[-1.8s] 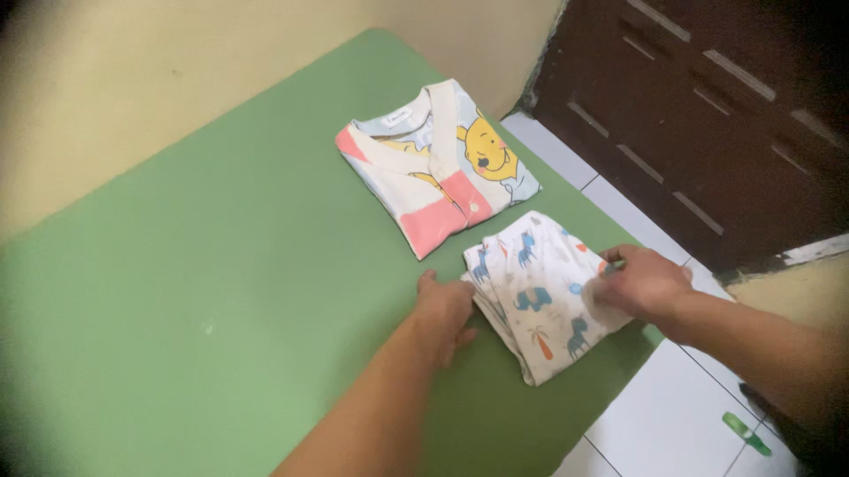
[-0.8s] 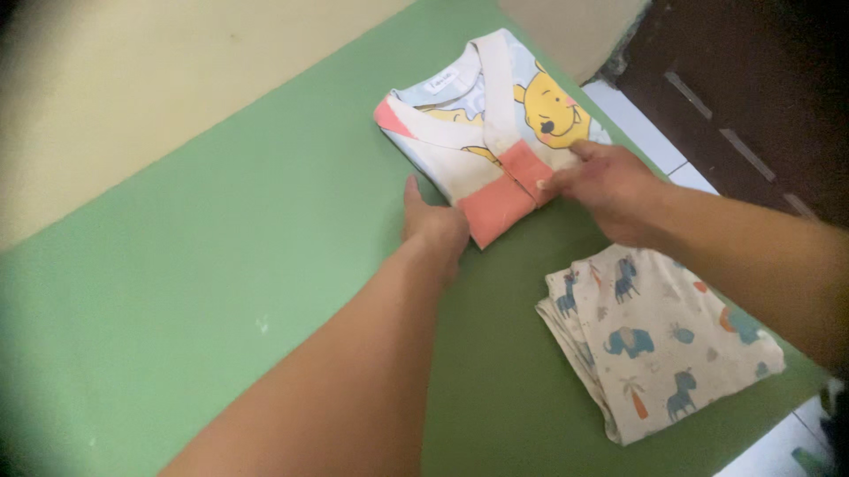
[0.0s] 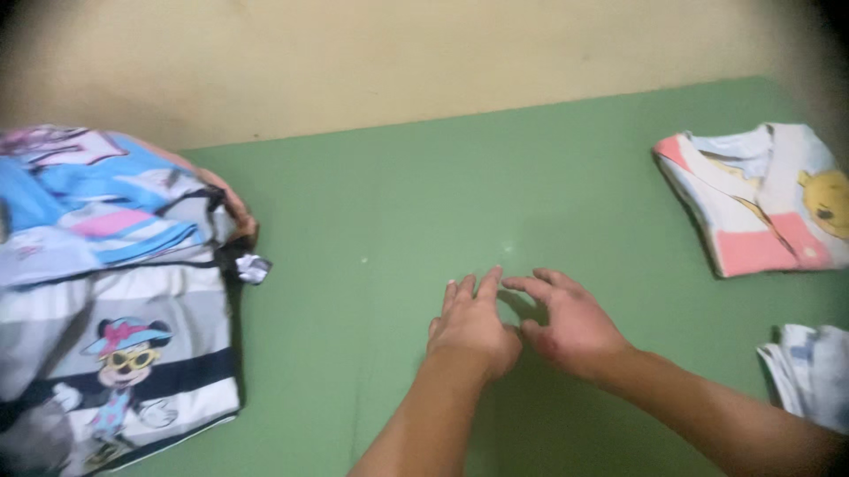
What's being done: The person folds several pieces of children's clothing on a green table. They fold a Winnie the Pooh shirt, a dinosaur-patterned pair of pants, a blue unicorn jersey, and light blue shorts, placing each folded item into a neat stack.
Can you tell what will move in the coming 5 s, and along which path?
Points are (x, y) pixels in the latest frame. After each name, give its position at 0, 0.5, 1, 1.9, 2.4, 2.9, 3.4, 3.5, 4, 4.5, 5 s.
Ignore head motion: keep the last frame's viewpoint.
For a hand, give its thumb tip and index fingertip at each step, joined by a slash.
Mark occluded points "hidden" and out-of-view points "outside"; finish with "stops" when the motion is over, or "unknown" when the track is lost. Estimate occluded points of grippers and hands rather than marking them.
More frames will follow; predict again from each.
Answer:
blue unicorn jersey: (100, 205) (100, 205) (100, 205) (88, 193) (438, 228) (515, 246) (525, 270) (539, 242) (465, 228) (472, 226) (473, 207)
left hand: (507, 334)/(487, 268) (158, 312)/(107, 270) (94, 295)/(12, 245) (126, 241)/(31, 143) (297, 261)/(309, 239) (386, 170)/(383, 163) (486, 280)/(490, 286) (473, 244)/(489, 254) (348, 220)/(319, 209) (454, 258)/(435, 284) (414, 224)/(412, 228)
right hand: (526, 328)/(507, 275) (275, 324)/(252, 282) (183, 254)/(172, 217) (198, 192)/(188, 174) (525, 130)/(500, 102) (651, 218)/(658, 234) (672, 179)/(651, 192) (666, 157)/(646, 173) (571, 122)/(570, 117) (537, 238)/(533, 261) (568, 187)/(547, 196)

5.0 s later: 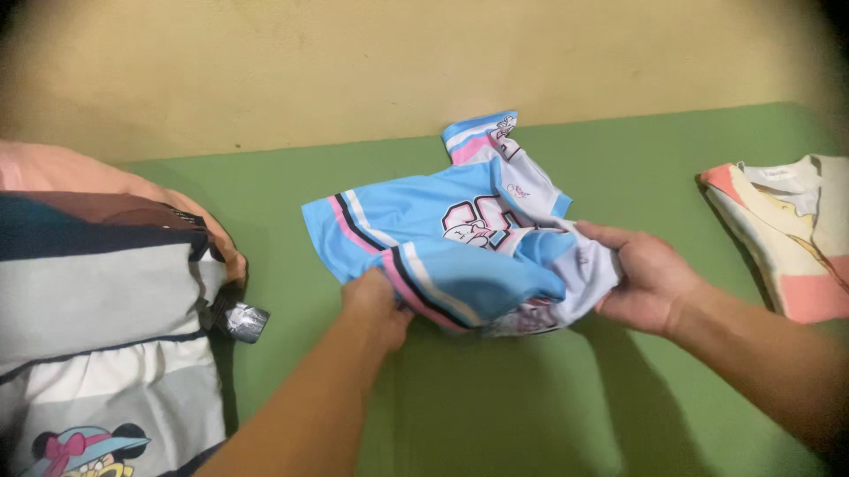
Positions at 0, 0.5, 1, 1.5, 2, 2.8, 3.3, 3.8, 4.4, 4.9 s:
blue unicorn jersey: (464, 245) (484, 272) (523, 298) (506, 360) (526, 358) (527, 290) (527, 290) (527, 290) (515, 311) (516, 340)
left hand: (388, 263)/(386, 261) (425, 356)/(420, 366) (393, 385)/(396, 400) (355, 400)/(332, 415) (374, 284)/(328, 272) (470, 241)/(460, 199) (421, 287)/(379, 257) (410, 356)/(368, 324) (396, 414)/(384, 425) (386, 454)/(371, 459)
right hand: (586, 226)/(557, 233) (609, 295)/(610, 302) (699, 305)/(691, 322) (662, 389)/(675, 387) (647, 274)/(652, 258) (543, 256)/(539, 216) (608, 288)/(633, 246) (630, 366)/(643, 313) (672, 406)/(674, 420) (703, 410)/(706, 385)

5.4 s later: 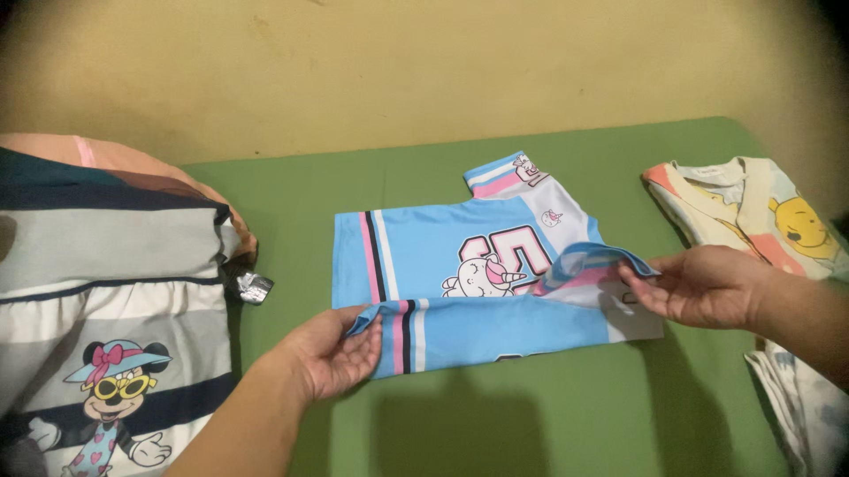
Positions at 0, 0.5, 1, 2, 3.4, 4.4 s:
blue unicorn jersey: (491, 285) (489, 294) (489, 287) (505, 303) stops
left hand: (370, 307)/(374, 318) (376, 348)/(352, 353) (364, 320)/(352, 336) (495, 398)/(482, 340) (420, 267)/(399, 234) (376, 264)/(379, 254)
right hand: (650, 262)/(629, 270) (634, 325)/(644, 327) (634, 333)/(646, 356) (548, 401)/(538, 333) (595, 252)/(606, 220) (552, 184)/(548, 188)

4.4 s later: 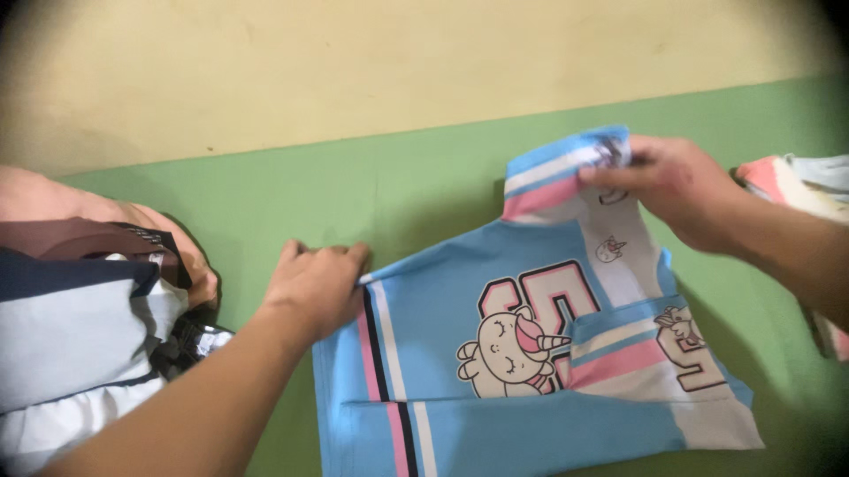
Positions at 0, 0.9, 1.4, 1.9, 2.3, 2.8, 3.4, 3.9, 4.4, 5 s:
blue unicorn jersey: (517, 344) (509, 355) (510, 345) (512, 344) (512, 344) (505, 347) (511, 348) (526, 351) (579, 356) (534, 326)
left hand: (352, 289)/(356, 272) (340, 293)/(313, 322) (331, 280)/(331, 295) (461, 323)/(451, 273) (337, 314)/(288, 299) (339, 317)/(313, 340) (356, 326)/(343, 318) (384, 317)/(380, 315) (508, 243)/(498, 206) (544, 218)/(548, 205)
right hand: (586, 178)/(578, 178) (617, 261)/(624, 264) (621, 222)/(622, 231) (516, 311)/(515, 260) (609, 272)/(639, 218) (564, 335)/(573, 279) outside/(394, 378) (429, 422)/(425, 373) (591, 391)/(584, 359) (632, 378)/(619, 342)

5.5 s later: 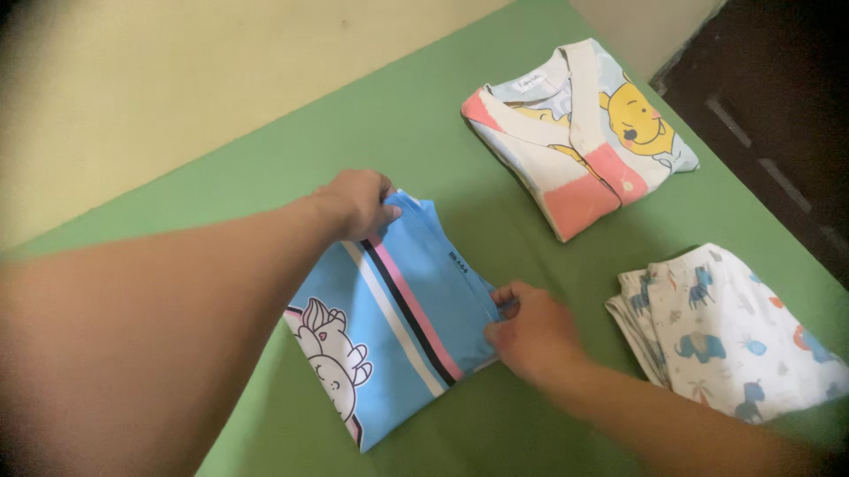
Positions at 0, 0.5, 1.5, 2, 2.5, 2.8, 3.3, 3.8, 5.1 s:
blue unicorn jersey: (395, 315) (426, 306) (448, 295) (399, 343) (234, 331) (348, 391) (374, 371) (364, 351) (339, 383)
left hand: (398, 212)/(393, 210) (436, 256)/(438, 202) (420, 346)/(407, 345) (317, 348)/(309, 339) (218, 419)/(228, 377) outside/(343, 473) (281, 356)/(247, 339) (270, 323)/(258, 316) (323, 407)/(326, 399)
right hand: (494, 333)/(498, 304) (467, 326)/(452, 270) (413, 302)/(345, 307) (373, 247)/(347, 246) (396, 306)/(352, 307) (487, 418)/(444, 408) (400, 276)/(408, 247) (407, 249)/(421, 237) (455, 376)/(450, 336)

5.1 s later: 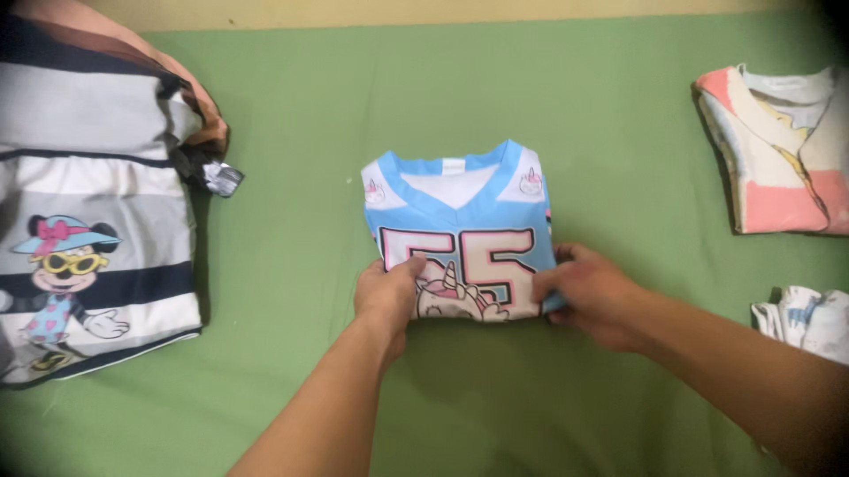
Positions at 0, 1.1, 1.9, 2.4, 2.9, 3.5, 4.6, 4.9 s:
blue unicorn jersey: (460, 236) outside (830, 129) (844, 93) (844, 93) (844, 93) hidden hidden
left hand: (422, 260)/(417, 262) (751, 182)/(772, 162) (700, 189)/(692, 196) (707, 218)/(707, 176) (678, 253)/(652, 204) (487, 273)/(457, 212) outside outside
right hand: (540, 294)/(543, 265) outside/(827, 230) outside outside (789, 235)/(800, 165) (502, 288)/(477, 219) outside outside

